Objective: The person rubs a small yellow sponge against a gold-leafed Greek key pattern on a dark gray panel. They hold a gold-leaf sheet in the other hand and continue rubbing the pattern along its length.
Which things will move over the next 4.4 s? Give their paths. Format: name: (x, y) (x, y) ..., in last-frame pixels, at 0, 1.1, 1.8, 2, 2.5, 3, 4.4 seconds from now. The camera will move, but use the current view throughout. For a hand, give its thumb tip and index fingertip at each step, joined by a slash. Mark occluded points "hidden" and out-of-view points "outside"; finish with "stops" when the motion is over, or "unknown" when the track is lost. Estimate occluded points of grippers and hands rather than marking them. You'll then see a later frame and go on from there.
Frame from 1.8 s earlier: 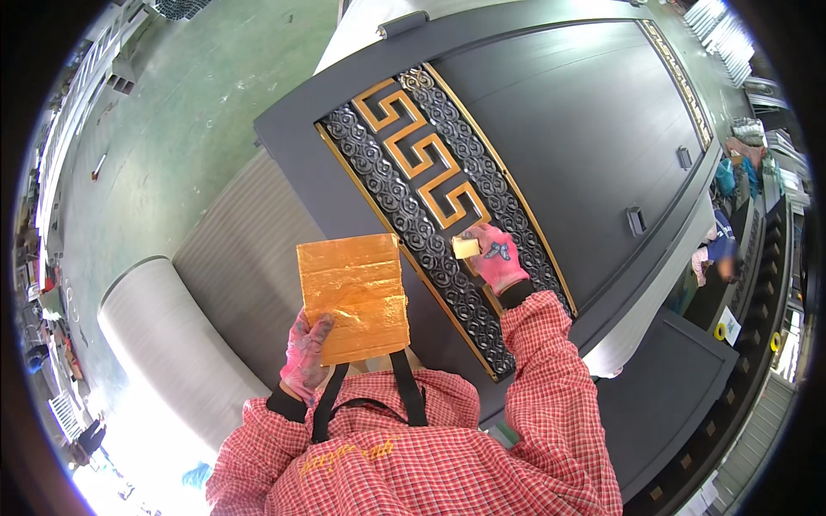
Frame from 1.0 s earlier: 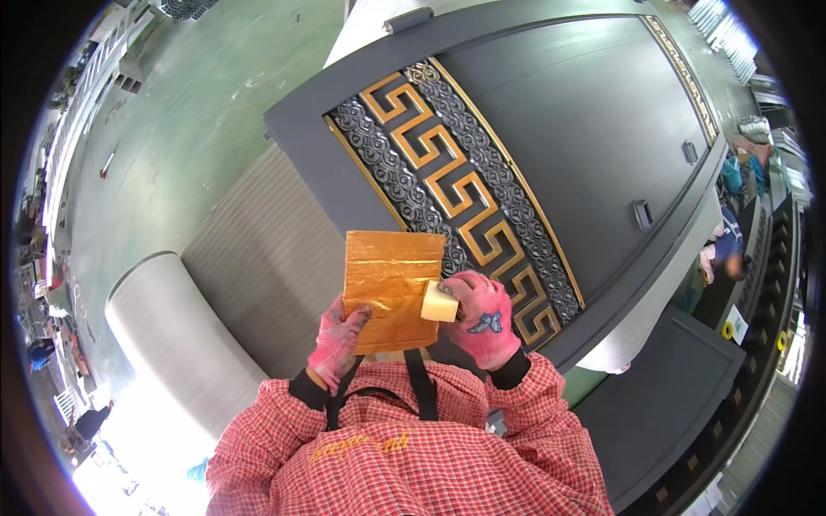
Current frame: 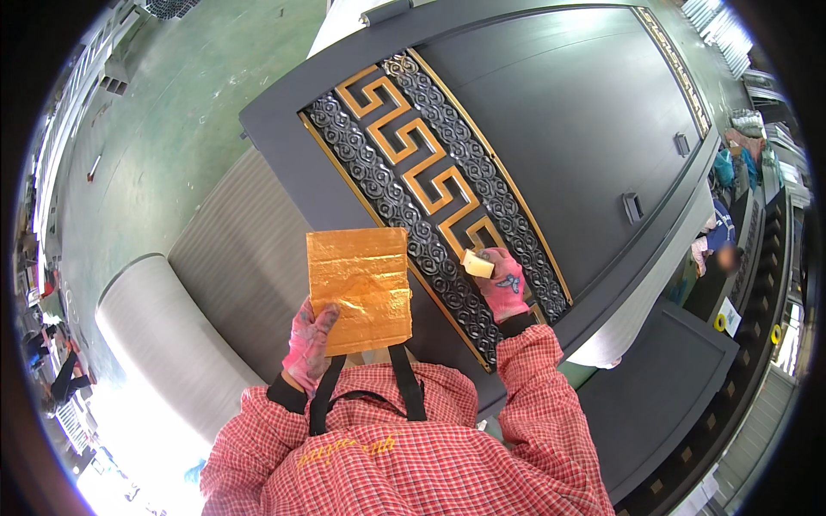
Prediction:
small yellow sponge: (478, 264) (493, 242) (487, 243) (495, 242) (492, 226) (419, 301) (509, 234)
square gold-coated sheet: (359, 290) (358, 285) (359, 283) (361, 286) (365, 285) (372, 287) (359, 317)
left hand: (334, 307)/(336, 290) (335, 302)/(336, 284) (336, 299)/(336, 282) (337, 301)/(338, 283) (339, 301)/(340, 284) (344, 305)/(347, 286) (338, 339)/(335, 321)
right hand: (481, 267)/(484, 251) (497, 247)/(495, 229) (494, 248)/(488, 232) (495, 249)/(494, 232) (498, 228)/(500, 213) (422, 308)/(418, 285) (514, 239)/(509, 225)

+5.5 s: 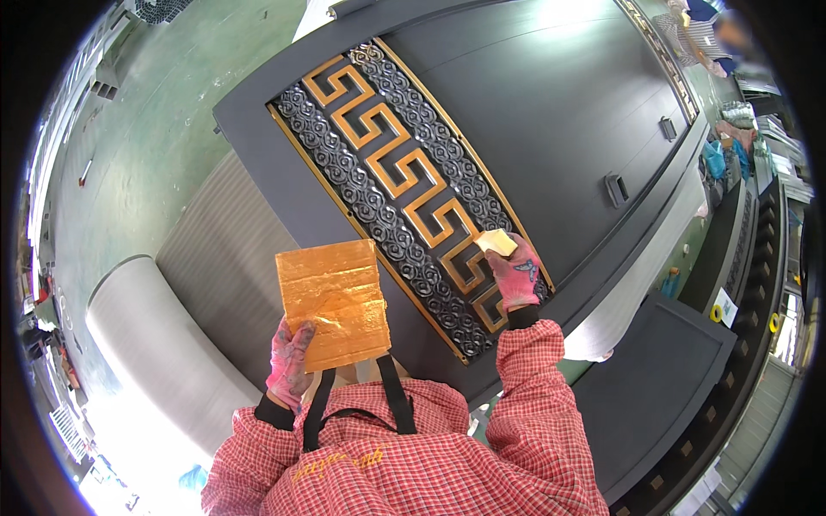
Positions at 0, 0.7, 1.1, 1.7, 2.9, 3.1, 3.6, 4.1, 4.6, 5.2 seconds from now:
small yellow sponge: (496, 243) (489, 244) (468, 258) (464, 276) (419, 337) (439, 332) (458, 265) (482, 292) stops
square gold-coated sheet: (333, 304) (330, 305) (327, 305) (330, 306) (375, 319) (368, 318) (352, 315) (357, 314) stops
left hand: (310, 324)/(309, 306) (307, 323)/(305, 306) (304, 325)/(304, 307) (308, 325)/(307, 309) (352, 334)/(354, 318) (344, 334)/(344, 316) (329, 332)/(329, 315) (334, 332)/(334, 313) (340, 333)/(339, 314) (342, 331)/(342, 312)
right hand: (490, 252)/(499, 238) (476, 253)/(483, 244) (458, 268)/(467, 254) (464, 281)/(469, 269) (415, 345)/(416, 323) (437, 335)/(443, 317) (459, 271)/(465, 258) (479, 297)/(484, 283) stops

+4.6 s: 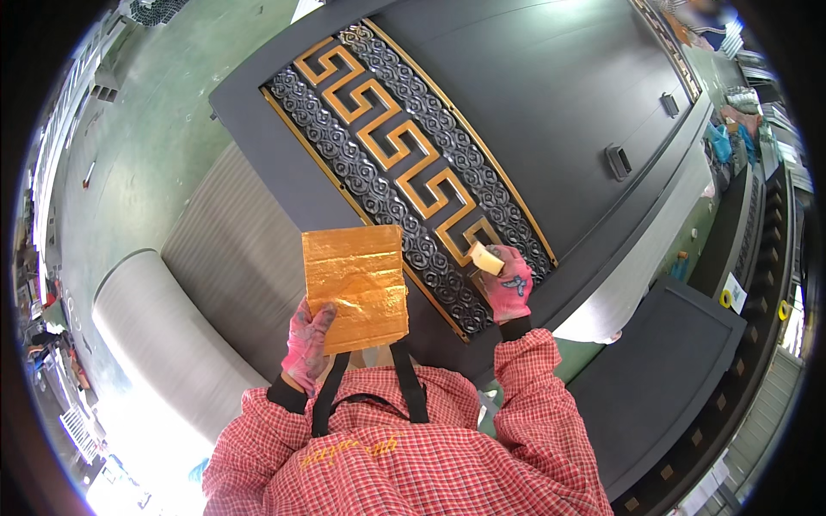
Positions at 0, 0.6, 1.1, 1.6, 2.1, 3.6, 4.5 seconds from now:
small yellow sponge: (485, 259) (482, 263) (465, 270) (411, 312) (481, 239) (495, 227) (447, 312)
square gold-coated sheet: (355, 288) (356, 287) (369, 285) (382, 291) (365, 288) (362, 288) (340, 317)
left hand: (332, 306)/(332, 287) (333, 304)/(335, 286) (346, 303)/(345, 286) (355, 307)/(356, 289) (342, 303)/(343, 287) (337, 304)/(338, 287) (318, 336)/(318, 316)
right hand: (480, 270)/(482, 252) (483, 269)/(486, 251) (455, 280)/(467, 258) (420, 313)/(419, 287) (487, 242)/(486, 229) (498, 229)/(503, 215) (443, 314)/(451, 298)

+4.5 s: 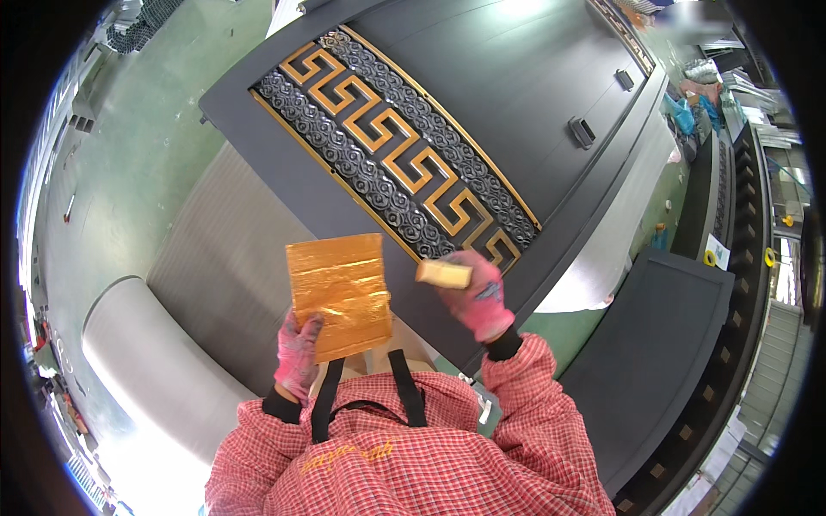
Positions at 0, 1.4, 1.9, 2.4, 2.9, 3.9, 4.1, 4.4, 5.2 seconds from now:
small yellow sponge: (444, 275) (481, 197) (504, 217) (485, 218) (487, 203) (454, 396) (473, 335) (469, 225) (476, 248)
square gold-coated sheet: (339, 295) (366, 334) (360, 360) (360, 404) (394, 413) (418, 391) (403, 400) (396, 412) (396, 413)
left hand: (319, 315)/(317, 298) (354, 359)/(345, 344) (348, 385)/(340, 370) (359, 431)/(349, 419) (397, 441)/(384, 428) (417, 417)/(400, 406) (404, 425)/(392, 416) (397, 439)/(385, 429) (398, 440)/(384, 429)
right hand: (441, 279)/(446, 260) (486, 204)/(484, 189) (503, 229)/(503, 210) (489, 222)/(485, 209) (491, 209)/(490, 195) (461, 393)/(448, 390) (478, 339)/(472, 331) (473, 232)/(467, 219) (483, 251)/(474, 238)

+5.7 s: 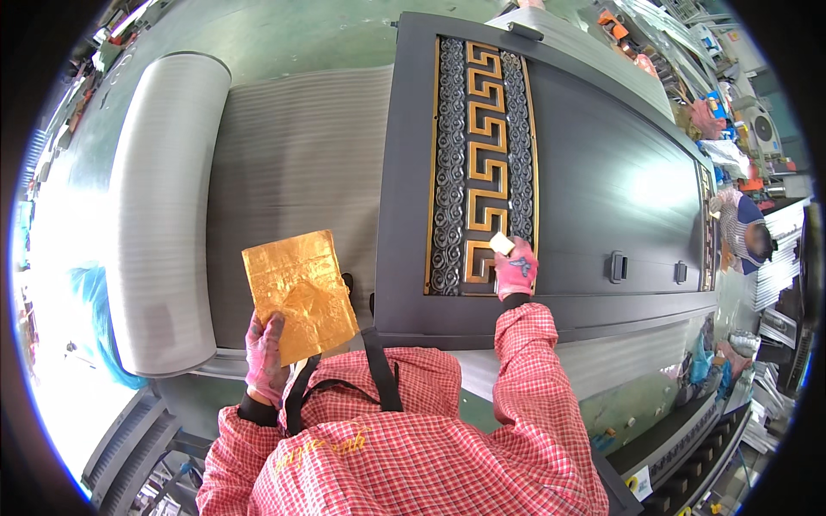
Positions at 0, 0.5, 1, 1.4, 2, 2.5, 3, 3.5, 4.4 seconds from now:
small yellow sponge: (502, 244) (522, 243) (365, 307) (495, 276) (479, 282) (492, 273) (499, 274) (504, 257) (509, 276)
square gold-coated sheet: (301, 295) (308, 296) (343, 291) (309, 294) (313, 296) (316, 297) (313, 299) (316, 299) (321, 298)
left hand: (277, 315)/(276, 300) (285, 315)/(285, 300) (319, 313)/(316, 291) (286, 314)/(285, 297) unknown
right hand: (499, 251)/(508, 242) (514, 252)/(525, 241) (371, 315)/(367, 294) (488, 282)/(494, 268) (486, 288)/(488, 275) (497, 277)/(500, 265) (500, 279)/(505, 264) (505, 267)/(513, 253) (513, 284)/(514, 268)

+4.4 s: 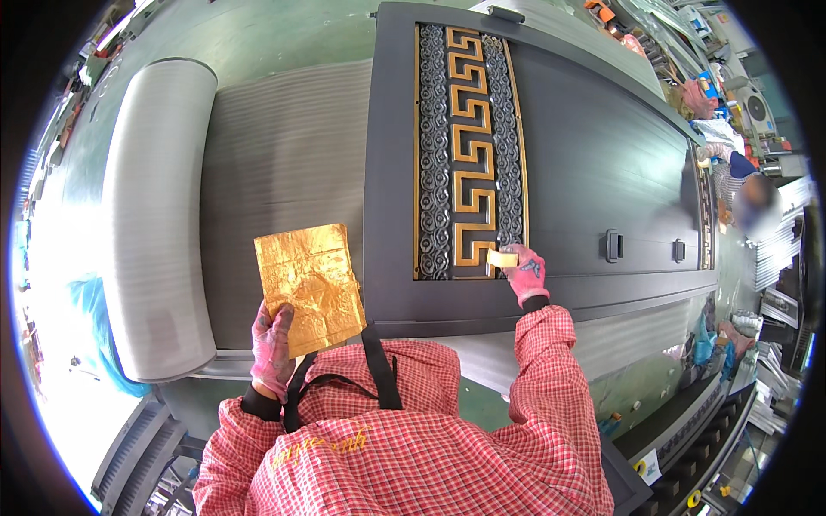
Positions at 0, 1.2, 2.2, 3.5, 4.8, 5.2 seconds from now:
small yellow sponge: (502, 259) (496, 258) (503, 255) (477, 262) (476, 226) (474, 230)
square gold-coated sheet: (310, 289) (305, 288) (301, 290) (299, 291) (290, 287) (287, 286)
left hand: (285, 309)/(283, 291) (282, 310)/(279, 293) (279, 311)/(277, 294) (277, 311)/(276, 295) (268, 306)/(267, 289) (266, 306)/(265, 289)
right hand: (506, 267)/(506, 251) (496, 268)/(495, 250) (508, 259)/(512, 245) (487, 265)/(487, 248) (481, 231)/(484, 217) (481, 234)/(489, 220)

